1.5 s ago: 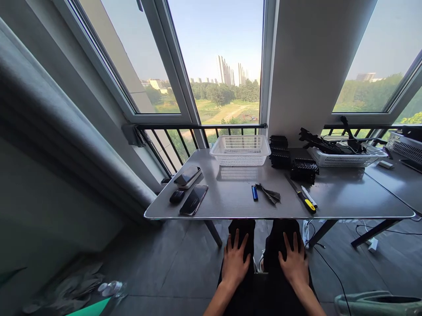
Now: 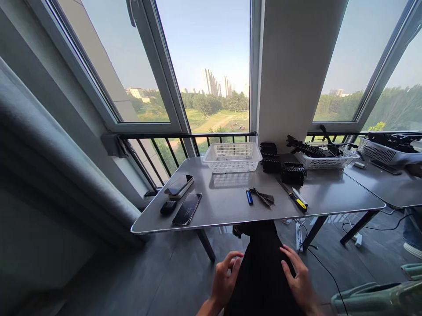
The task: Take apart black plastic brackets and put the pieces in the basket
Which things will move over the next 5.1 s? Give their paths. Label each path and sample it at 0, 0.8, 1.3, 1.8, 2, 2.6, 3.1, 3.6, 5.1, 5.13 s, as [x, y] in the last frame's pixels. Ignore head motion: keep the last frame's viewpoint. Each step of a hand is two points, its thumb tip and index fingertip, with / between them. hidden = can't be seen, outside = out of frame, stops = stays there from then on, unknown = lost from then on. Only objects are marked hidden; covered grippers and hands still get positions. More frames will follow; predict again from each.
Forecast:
flat black plastic bracket: hidden hidden [280, 158] [246, 166] [241, 164] [240, 163] [245, 166] [250, 168] [254, 170] [254, 170]
blue lighter: [249, 197] [249, 197] [249, 197] [249, 197] [249, 199] [248, 180] [254, 173] [251, 176] [251, 182] [251, 182]
left hand: [240, 260]/[244, 261] [238, 172]/[240, 172] [237, 168]/[239, 169] [238, 168]/[239, 173] [235, 167]/[236, 171] [233, 166]/[235, 171] [236, 167]/[238, 172] [242, 171]/[243, 173] [247, 176]/[248, 174] [247, 176]/[249, 174]
right hand: [285, 263]/[280, 249] [298, 172]/[293, 170] [279, 169]/[275, 165] [252, 177]/[252, 171] [245, 190]/[251, 192] [247, 179]/[246, 184] [254, 171]/[251, 175] [249, 176]/[248, 175] [251, 175]/[250, 182] [251, 176]/[250, 182]

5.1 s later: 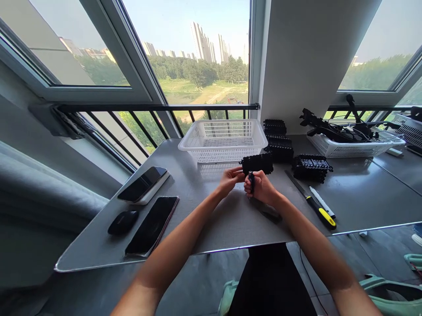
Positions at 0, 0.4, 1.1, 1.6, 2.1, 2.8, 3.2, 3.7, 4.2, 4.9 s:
flat black plastic bracket: [257, 164] [262, 170] [260, 168] [256, 166] [257, 165] [254, 162] [252, 159] [252, 166] [248, 167] [256, 167]
blue lighter: [252, 182] [251, 185] [258, 180] [267, 174] [263, 176] [258, 176] [268, 169] [273, 169] [268, 169] [256, 181]
left hand: [247, 175]/[248, 168] [250, 177]/[250, 172] [249, 177]/[251, 171] [246, 174]/[246, 167] [246, 174]/[247, 168] [245, 173]/[245, 165] [245, 174]/[238, 157] [243, 168]/[242, 163] [245, 170]/[242, 167] [247, 177]/[247, 172]
right hand: [252, 174]/[251, 183] [252, 177]/[251, 184] [260, 172]/[260, 178] [270, 167]/[269, 173] [265, 168]/[265, 174] [252, 172]/[257, 177] [257, 169]/[264, 171] [261, 168]/[267, 169] [264, 167]/[260, 172] [255, 172]/[255, 180]

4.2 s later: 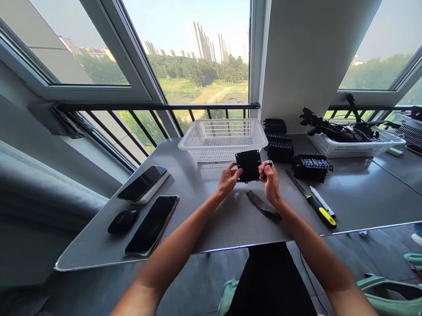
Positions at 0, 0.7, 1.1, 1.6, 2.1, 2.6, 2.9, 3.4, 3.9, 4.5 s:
flat black plastic bracket: [248, 166] [256, 167] [258, 166] [257, 167] [247, 162] [240, 158] [244, 159] [254, 160] [248, 158] [258, 167]
blue lighter: [268, 169] [256, 180] [258, 179] [261, 177] [262, 171] [265, 170] [268, 170] [280, 168] [273, 166] [250, 185]
left hand: [245, 169]/[242, 166] [247, 176]/[247, 171] [247, 177]/[249, 171] [247, 177]/[248, 171] [244, 168]/[239, 165] [244, 169]/[241, 164] [241, 167]/[242, 164] [242, 166]/[244, 169] [241, 165]/[237, 164] [247, 172]/[245, 171]
right hand: [264, 166]/[260, 172] [255, 172]/[255, 180] [259, 168]/[259, 177] [262, 166]/[261, 176] [250, 174]/[260, 174] [250, 173]/[258, 171] [254, 171]/[264, 169] [267, 167]/[276, 167] [262, 167]/[268, 167] [250, 176]/[249, 184]

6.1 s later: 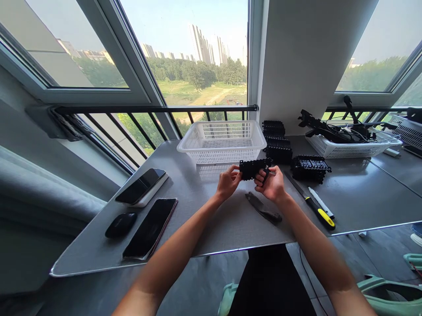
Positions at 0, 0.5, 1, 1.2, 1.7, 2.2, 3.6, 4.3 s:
flat black plastic bracket: [255, 169] [259, 170] [249, 163] [247, 160] [249, 168] [247, 167] [254, 168] [239, 166]
blue lighter: [266, 176] [255, 184] [262, 172] [263, 172] [269, 171] hidden [255, 182] [262, 180]
left hand: [245, 173]/[242, 171] [246, 176]/[245, 174] [242, 169]/[237, 170] [242, 170]/[236, 168] [244, 170]/[243, 166] [243, 173]/[241, 169] [245, 177]/[246, 172] [235, 168]/[230, 163]
right hand: [268, 169]/[267, 175] [255, 175]/[255, 182] [250, 175]/[258, 177] [251, 173]/[259, 174] [258, 173]/[263, 172] unknown

